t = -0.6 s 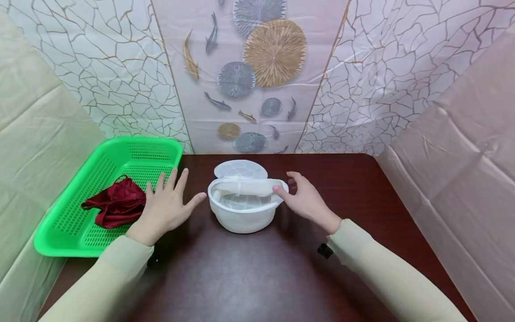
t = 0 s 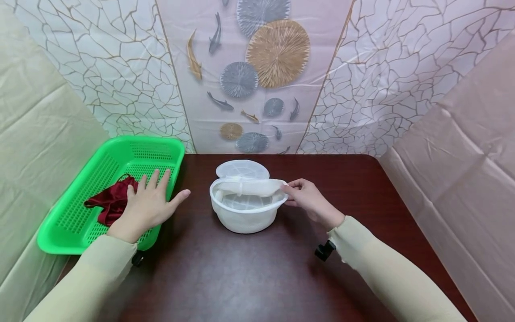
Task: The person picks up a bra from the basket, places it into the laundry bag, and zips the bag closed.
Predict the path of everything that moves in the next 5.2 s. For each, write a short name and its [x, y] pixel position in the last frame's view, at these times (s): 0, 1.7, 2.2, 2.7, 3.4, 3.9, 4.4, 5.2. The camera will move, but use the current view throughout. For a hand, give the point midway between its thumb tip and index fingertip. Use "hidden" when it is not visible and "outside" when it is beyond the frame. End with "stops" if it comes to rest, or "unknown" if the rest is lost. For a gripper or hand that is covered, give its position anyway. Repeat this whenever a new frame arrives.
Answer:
dark red satin bra: [113, 199] [127, 191] [135, 190] [144, 189] [155, 175] [172, 165] [209, 165] [245, 183]
left hand: [184, 180] [150, 204] unknown

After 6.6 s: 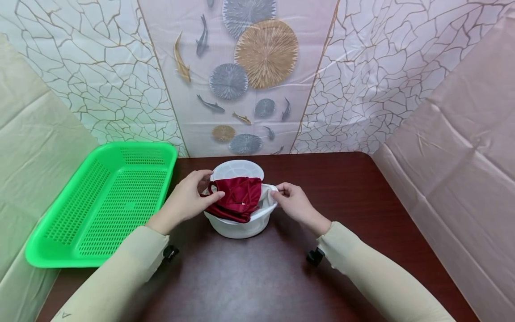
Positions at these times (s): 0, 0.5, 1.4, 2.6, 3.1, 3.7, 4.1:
dark red satin bra: [236, 198] [237, 201] [220, 194] [231, 199] [243, 208] [235, 207] [238, 208]
left hand: [225, 184] [227, 191] [207, 184] [232, 187] [250, 207] [236, 209] [239, 206]

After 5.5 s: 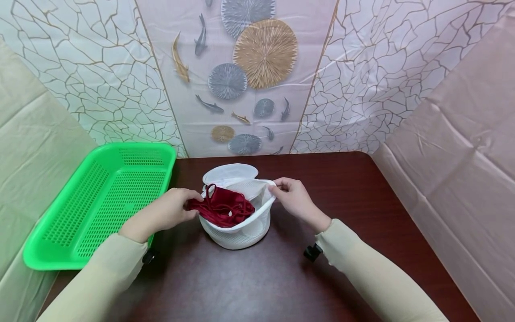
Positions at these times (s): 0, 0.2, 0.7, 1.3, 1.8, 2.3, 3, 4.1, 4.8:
dark red satin bra: [226, 207] [227, 207] [238, 210] [232, 204] [237, 200] [235, 201] [236, 203] stops
white mesh laundry bag: [237, 221] [237, 221] [241, 222] [242, 216] [246, 213] stops
left hand: [207, 207] [209, 205] [238, 205] [227, 213] [233, 205] [225, 181] [230, 185] [218, 186] [216, 171]
right hand: [274, 188] [274, 188] [270, 191] [277, 183] [282, 183] [280, 184] [277, 185] [284, 185] [285, 186]

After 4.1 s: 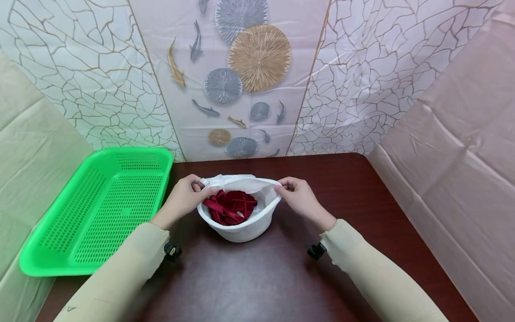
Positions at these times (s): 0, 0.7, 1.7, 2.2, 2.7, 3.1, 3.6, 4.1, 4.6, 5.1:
left hand: [215, 189] [213, 173] [208, 174] [209, 174] [208, 172] [208, 169] [211, 167] [214, 166] [215, 163] [210, 159]
right hand: [280, 186] [281, 188] [280, 189] [280, 189] [280, 189] [280, 182] [270, 167] [263, 170] [265, 166] [267, 162]

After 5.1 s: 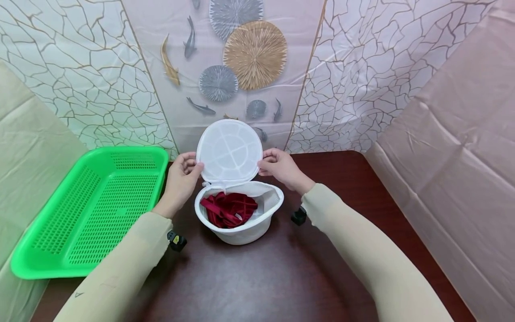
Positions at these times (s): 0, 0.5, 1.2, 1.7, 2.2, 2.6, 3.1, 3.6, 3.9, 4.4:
left hand: [206, 159] [207, 159] [206, 168] [208, 177] [208, 188] [208, 192] [206, 193] [221, 178] [226, 172] [231, 176]
right hand: [264, 161] [267, 160] [267, 167] [269, 173] [272, 180] [275, 182] [274, 183] [266, 167] [259, 167] [254, 174]

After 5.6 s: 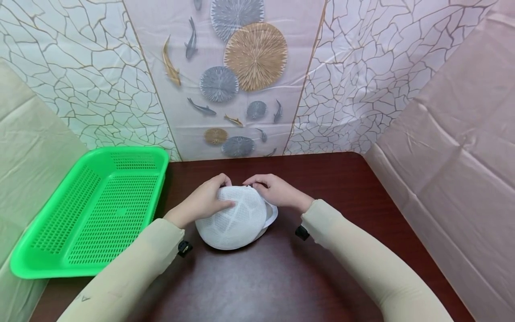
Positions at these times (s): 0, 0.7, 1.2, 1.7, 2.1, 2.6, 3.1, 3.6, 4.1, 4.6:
left hand: [238, 196] [235, 197] [235, 192] [243, 183] [243, 187] [238, 184] [246, 185] [242, 182] [236, 177] [247, 181]
right hand: [254, 185] [252, 189] [256, 185] [253, 183] [252, 186] [257, 188] [257, 185] [260, 186] stops

